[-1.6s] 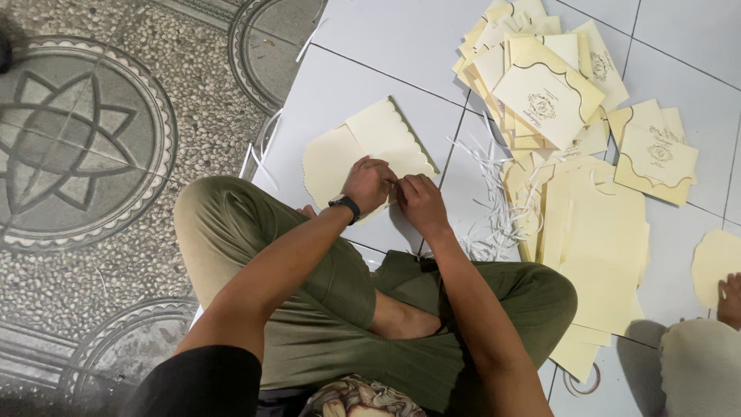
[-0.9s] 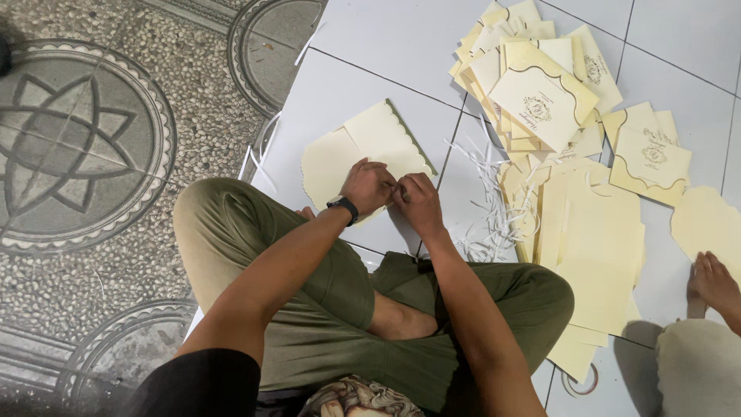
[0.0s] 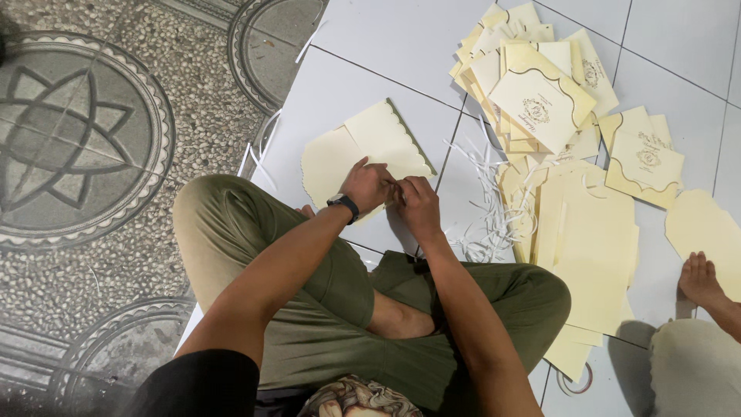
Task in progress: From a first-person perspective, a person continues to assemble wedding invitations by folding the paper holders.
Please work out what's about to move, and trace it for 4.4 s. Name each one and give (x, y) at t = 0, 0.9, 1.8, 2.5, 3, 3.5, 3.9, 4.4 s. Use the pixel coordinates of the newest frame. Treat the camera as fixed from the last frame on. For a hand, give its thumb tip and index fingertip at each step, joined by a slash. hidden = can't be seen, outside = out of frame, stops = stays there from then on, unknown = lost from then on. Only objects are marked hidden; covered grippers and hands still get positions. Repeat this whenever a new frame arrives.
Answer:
cream paper invitation holder: (364, 154) (367, 152) (366, 150) (365, 149) (363, 150) (363, 151) (361, 164) (364, 172)
left hand: (388, 187)/(393, 186) (389, 184)/(388, 182) (393, 186)/(394, 182) (393, 196)/(402, 184) (394, 198)/(402, 191) (395, 193)/(392, 177) (381, 202)/(397, 178) (384, 214)/(402, 186)
right hand: (398, 187)/(398, 185) (508, 193)/(498, 194) (408, 213)/(399, 198) (387, 223)/(386, 205) (430, 190)/(425, 171) (406, 187)/(425, 167) (397, 208)/(395, 203) (415, 182)/(414, 172)

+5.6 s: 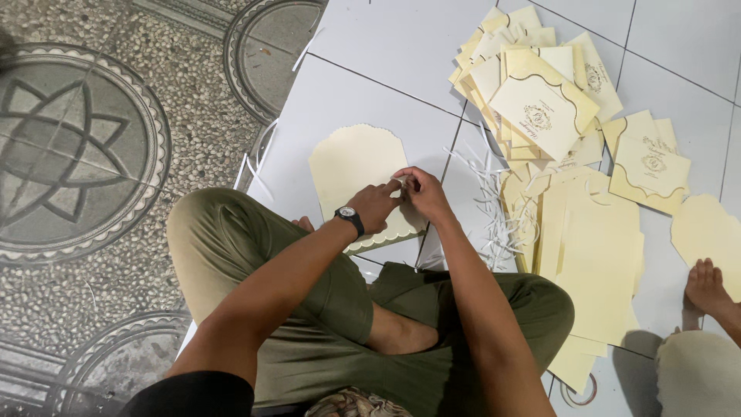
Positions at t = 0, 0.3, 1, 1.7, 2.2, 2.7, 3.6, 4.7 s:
right hand: (409, 191)/(396, 179) (405, 192)/(403, 174) (413, 188)/(408, 186) (408, 189)/(405, 181) (410, 191)/(404, 183) (418, 185)/(408, 183) (408, 186)/(407, 187) (508, 212)/(517, 185)

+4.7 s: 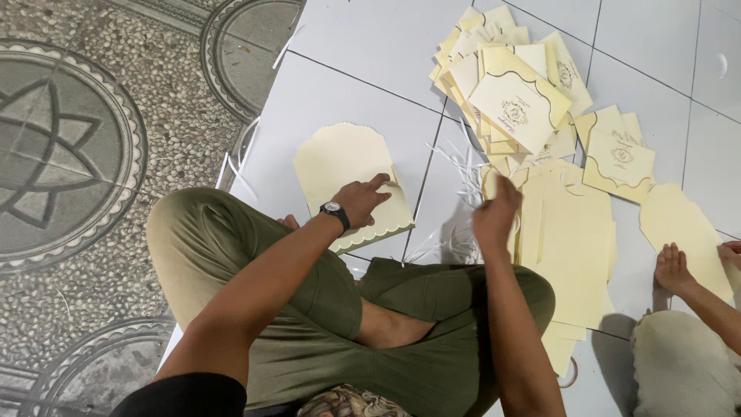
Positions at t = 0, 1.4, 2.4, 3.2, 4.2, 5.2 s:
cream paper invitation holder: (351, 183) (348, 183) (367, 195) (374, 198) (368, 208) (372, 179)
left hand: (368, 223)/(385, 196) (367, 224)/(393, 194) (363, 193)/(379, 174) (338, 175)/(342, 161) (346, 180)/(346, 166) (365, 199)/(364, 162)
right hand: (489, 204)/(497, 178) (402, 203)/(402, 171) (405, 200)/(419, 185) (413, 194)/(415, 185) (421, 192)/(412, 187) (389, 219)/(390, 208)

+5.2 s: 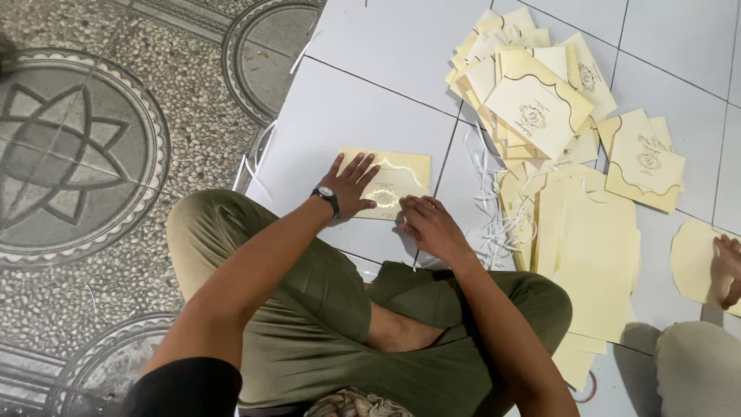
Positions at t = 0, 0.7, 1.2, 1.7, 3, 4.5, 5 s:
cream paper invitation holder: (383, 185) (378, 182) (371, 194) (458, 127) (542, 99) stops
cream paper invitation holder: (597, 257) (597, 257) (597, 257) (597, 257) (588, 252) (370, 164) (348, 172)
left hand: (377, 204)/(377, 168) (373, 185)/(368, 153) (370, 176)/(360, 155) (371, 152)/(359, 139) (378, 188)/(358, 138) (393, 218)/(406, 207) (394, 215)/(400, 187)
right hand: (400, 225)/(401, 214) (377, 186)/(396, 158) (399, 184)/(408, 168) (465, 161)/(480, 161) (615, 222)/(617, 215) (438, 191)/(448, 184) (409, 211)/(411, 206)

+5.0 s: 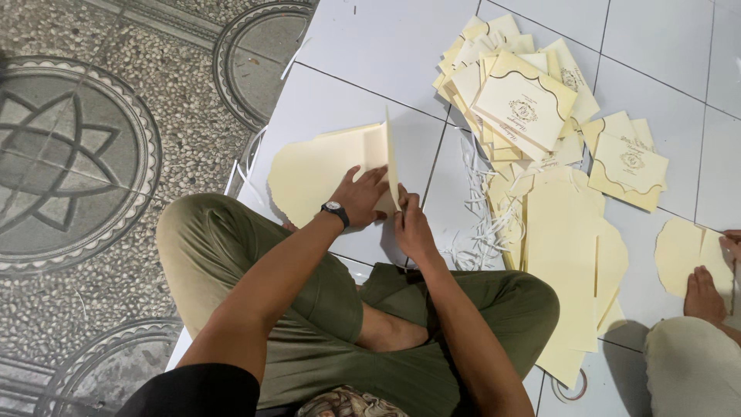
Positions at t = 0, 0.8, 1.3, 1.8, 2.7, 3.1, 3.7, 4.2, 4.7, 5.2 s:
cream paper invitation holder: (338, 174) (338, 176) (340, 176) (335, 181) (337, 157) (337, 161) (336, 163) (336, 166) (341, 171) (348, 177)
left hand: (385, 216)/(390, 188) (349, 144)/(347, 138) (382, 125)/(362, 130) (382, 128)/(377, 127) (398, 128)/(397, 121) (404, 163)/(402, 133) (406, 165)/(400, 128) (398, 165)/(402, 129) (356, 217)/(372, 201) (374, 196)/(376, 195)
right hand: (399, 211)/(400, 206) (395, 215)/(385, 190) (395, 215)/(386, 195) (391, 215)/(384, 199) (385, 214)/(383, 189) (373, 226)/(383, 197) (359, 238)/(370, 206) (352, 229)/(350, 210) (374, 217)/(373, 209) (392, 202)/(391, 199)

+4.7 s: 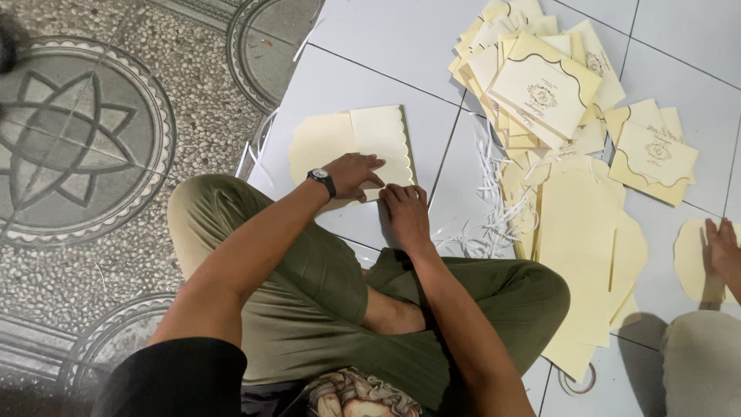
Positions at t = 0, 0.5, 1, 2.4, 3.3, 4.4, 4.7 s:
cream paper invitation holder: (351, 154) (357, 160) (366, 159) (373, 160) stops
left hand: (364, 201)/(381, 186) (383, 181)/(385, 180) (402, 177)/(401, 176) (399, 182)/(405, 181) (399, 185)/(407, 180) (400, 206)/(410, 201) (405, 195)/(411, 176)
right hand: (382, 201)/(381, 193) (401, 187)/(400, 184) (409, 182)/(406, 178) (446, 185)/(447, 185) (418, 191)/(432, 163) (422, 210)/(420, 186) (424, 203)/(429, 183)

